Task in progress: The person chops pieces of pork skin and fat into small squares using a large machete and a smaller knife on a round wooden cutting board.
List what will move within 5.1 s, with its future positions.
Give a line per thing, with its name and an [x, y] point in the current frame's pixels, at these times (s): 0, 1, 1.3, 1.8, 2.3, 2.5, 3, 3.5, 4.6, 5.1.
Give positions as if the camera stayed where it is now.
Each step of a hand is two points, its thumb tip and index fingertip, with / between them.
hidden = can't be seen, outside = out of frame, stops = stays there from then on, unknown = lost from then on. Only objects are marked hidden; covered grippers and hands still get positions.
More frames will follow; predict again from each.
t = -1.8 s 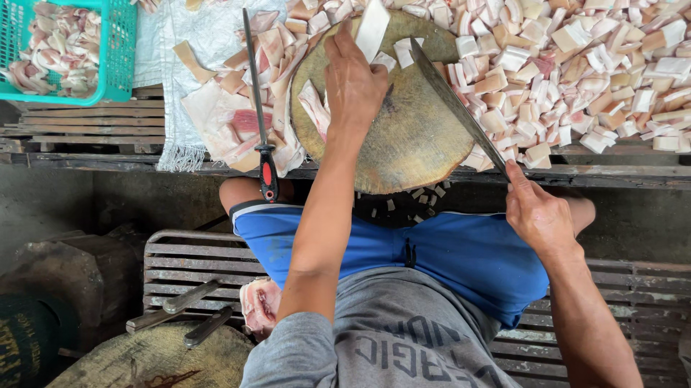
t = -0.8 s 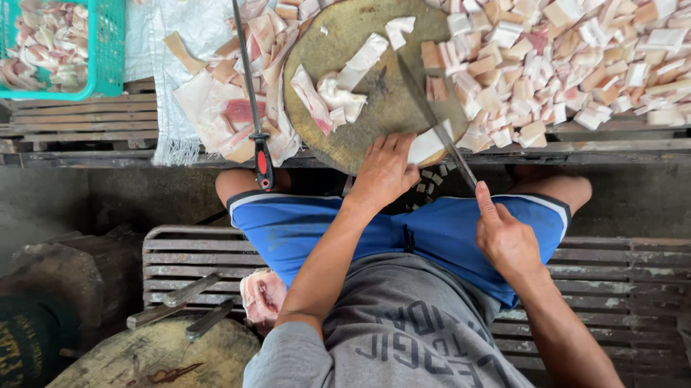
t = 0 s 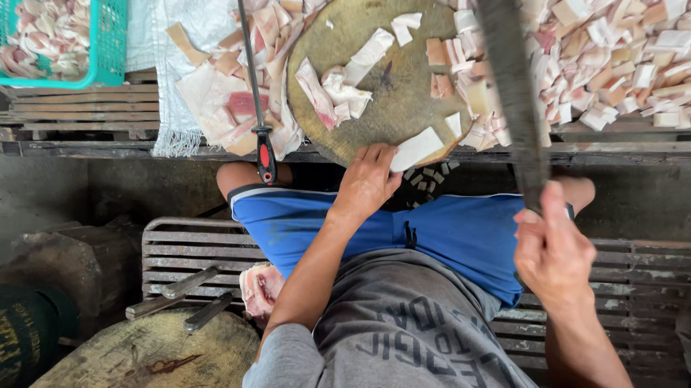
large machete: [518, 113] [450, 122] [467, 107] [544, 102] [435, 147] [424, 157] [537, 32] [530, 95] [461, 114] [472, 103]
white pork fat strip: [416, 150] [402, 152] [402, 144] [400, 147] [412, 135] [412, 135] hidden hidden hidden hidden
long white pork fat strip: [368, 56] [368, 56] [368, 56] [368, 56] [368, 56] [368, 56] [377, 41] [434, 137] [435, 130] [431, 130]
left hand: [397, 175]/[394, 151] [401, 170]/[396, 157] [402, 166]/[396, 155] [406, 171]/[393, 161] [365, 138]/[359, 131] [337, 97]/[323, 73] [376, 56]/[365, 45] [432, 155]/[425, 124] [412, 158]/[411, 139] [417, 155]/[413, 134]
right hand: [529, 215]/[551, 188] [492, 218]/[496, 182] [484, 210]/[498, 189] [501, 229]/[508, 210] [486, 235]/[488, 201] [499, 217]/[485, 189] [562, 101]/[568, 72] [532, 177]/[548, 141] [495, 204]/[498, 179] [497, 210]/[510, 182]

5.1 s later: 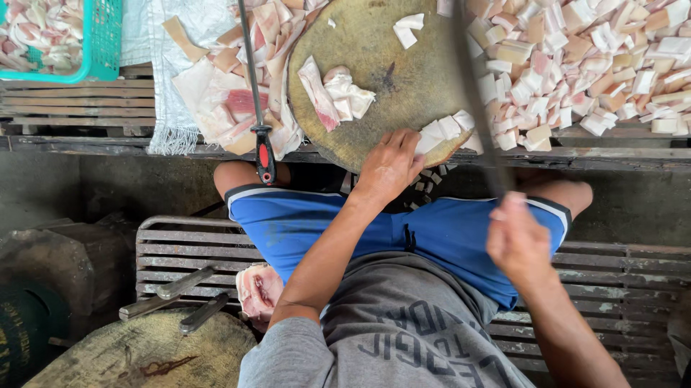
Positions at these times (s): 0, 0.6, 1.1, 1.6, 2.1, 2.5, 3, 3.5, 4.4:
large machete: [477, 108] [423, 147] [418, 170] [487, 102] [485, 115] [466, 121] [531, 102] [611, 110] [452, 127]
pink and white pork strip: [318, 93] [318, 93] [312, 80] [312, 87] [435, 137] [433, 142] [434, 142] [425, 141] [415, 143]
left hand: [419, 158]/[415, 137] [400, 156]/[385, 141] [337, 115]/[316, 92] [299, 95]/[305, 92] [408, 169]/[413, 148] [399, 171]/[400, 154] [408, 161]/[411, 143] [411, 159]/[409, 142] [408, 159]/[403, 148]
right hand: [499, 216]/[514, 188] [474, 230]/[470, 195] [478, 242]/[474, 212] [518, 187]/[524, 156] [513, 206]/[522, 170] [505, 214]/[515, 186] [521, 217]/[539, 194] [542, 219]/[562, 196] [492, 221]/[499, 187]

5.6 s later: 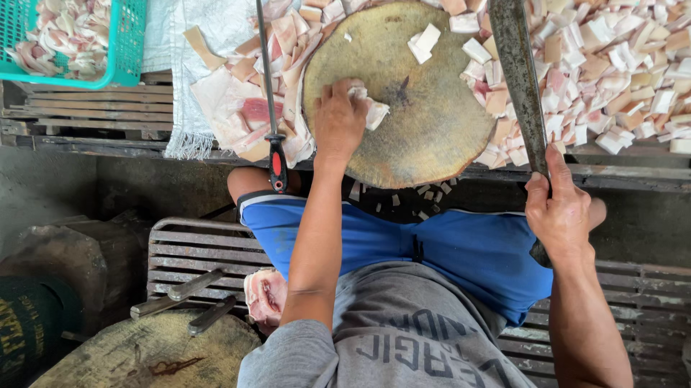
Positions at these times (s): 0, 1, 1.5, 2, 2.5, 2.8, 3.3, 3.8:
large machete: [523, 92] [509, 118] [533, 126] [445, 140] [447, 165] [419, 120] [486, 131] [488, 128]
folded white pork fat piece: [367, 107] [401, 110] [454, 107] [457, 105] [450, 104] [450, 104] [450, 104] hidden
small pork trimming: hidden hidden hidden [418, 132] [411, 133] [449, 181] [469, 165] [424, 161]
left hand: [365, 103]/[354, 84] [392, 111]/[389, 101] [431, 113]/[430, 93] [420, 140]/[413, 133] [410, 132]/[404, 129] [450, 185]/[446, 179] [471, 160]/[468, 150] [444, 146]/[442, 133]
right hand: [539, 181]/[550, 151] [524, 212]/[539, 181] [538, 216]/[555, 183] [474, 212]/[475, 177] [499, 257]/[499, 222] [464, 199]/[461, 164] [506, 226]/[518, 189] [519, 219]/[526, 186]

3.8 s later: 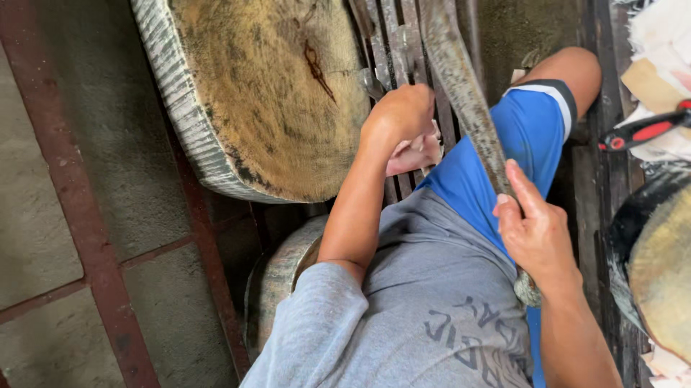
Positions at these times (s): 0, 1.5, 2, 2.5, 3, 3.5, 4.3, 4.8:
large machete: [470, 108] [533, 124] [488, 122] [459, 108] [437, 125] [413, 127] [434, 126] [394, 158]
folded white pork fat piece: hidden [460, 95] [424, 133] [417, 131] [410, 138] [415, 140] [407, 140] [402, 131]
small pork trimming: [410, 145] [241, 283] stops
left hand: [429, 130]/[427, 117] [445, 112]/[444, 94] [408, 147]/[412, 135] [399, 134]/[395, 122] [398, 140]/[394, 136] [402, 145]/[396, 141] [397, 136]/[392, 130] [355, 124]/[359, 116]
right hand: [505, 197]/[510, 164] [523, 215]/[546, 180] [504, 213]/[516, 180] [504, 211]/[514, 178] [486, 215]/[486, 178] [474, 220]/[470, 187] [488, 208]/[490, 174] [479, 220]/[466, 192]

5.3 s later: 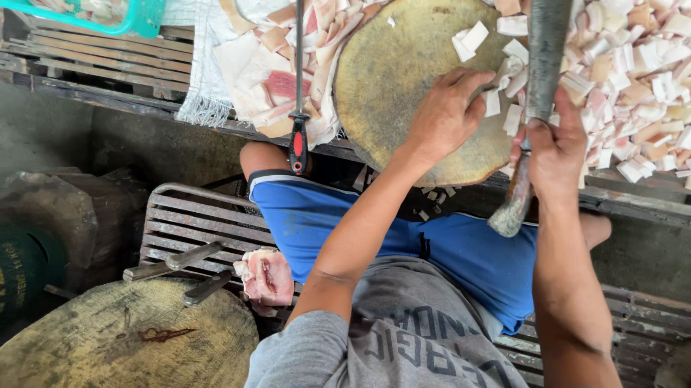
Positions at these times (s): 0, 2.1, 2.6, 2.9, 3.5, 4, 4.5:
large machete: [543, 75] outside stops
bunch of pork skin strips: hidden outside outside [288, 26] [295, 7] stops
handful of curled pork skin strips: hidden hidden hidden outside outside [260, 7] [258, 1]
right hand: [535, 126]/[557, 86] [312, 13]/outside outside [384, 83]/[388, 51] [319, 13]/outside [302, 25]/[296, 5] [290, 29]/outside

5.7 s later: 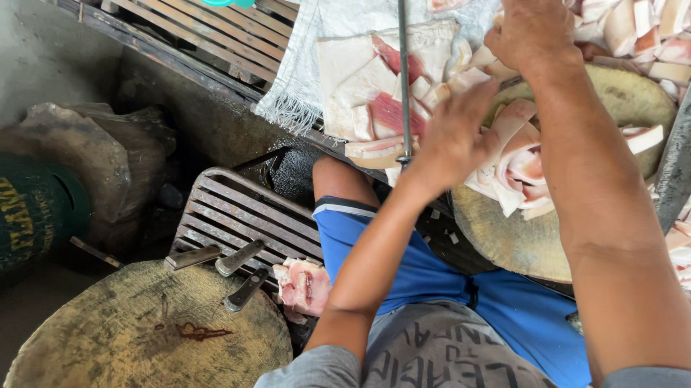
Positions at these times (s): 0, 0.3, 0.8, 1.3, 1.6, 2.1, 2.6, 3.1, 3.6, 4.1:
handful of pale pork skin strips: [499, 19] [506, 13] [555, 127] [569, 104] [569, 104] [569, 104] [569, 104] [569, 104] [569, 104] hidden
long pale pork skin strip: hidden hidden hidden [485, 62] [482, 63] [532, 106] [534, 130] stops
tan pork skin strip: hidden hidden hidden hidden hidden hidden [517, 58] [556, 32] [537, 120] [537, 120]
left hand: [494, 129]/[492, 71] [450, 13]/[454, 0] [476, 23]/[468, 10] [544, 224]/[539, 142] [543, 195]/[548, 131] [534, 181]/[525, 128] [461, 96]/[441, 74] [467, 79]/[452, 68] [464, 91]/[456, 80] [494, 71]/[484, 65]
right hand: [497, 30]/[509, 4] [513, 24]/[511, 10] [567, 179]/[571, 160] [498, 86]/[481, 48] [489, 89]/[496, 58] [573, 137]/[574, 105] [533, 63]/[523, 51] [562, 52]/[572, 41] [574, 191]/[600, 179] [511, 173]/[595, 146]

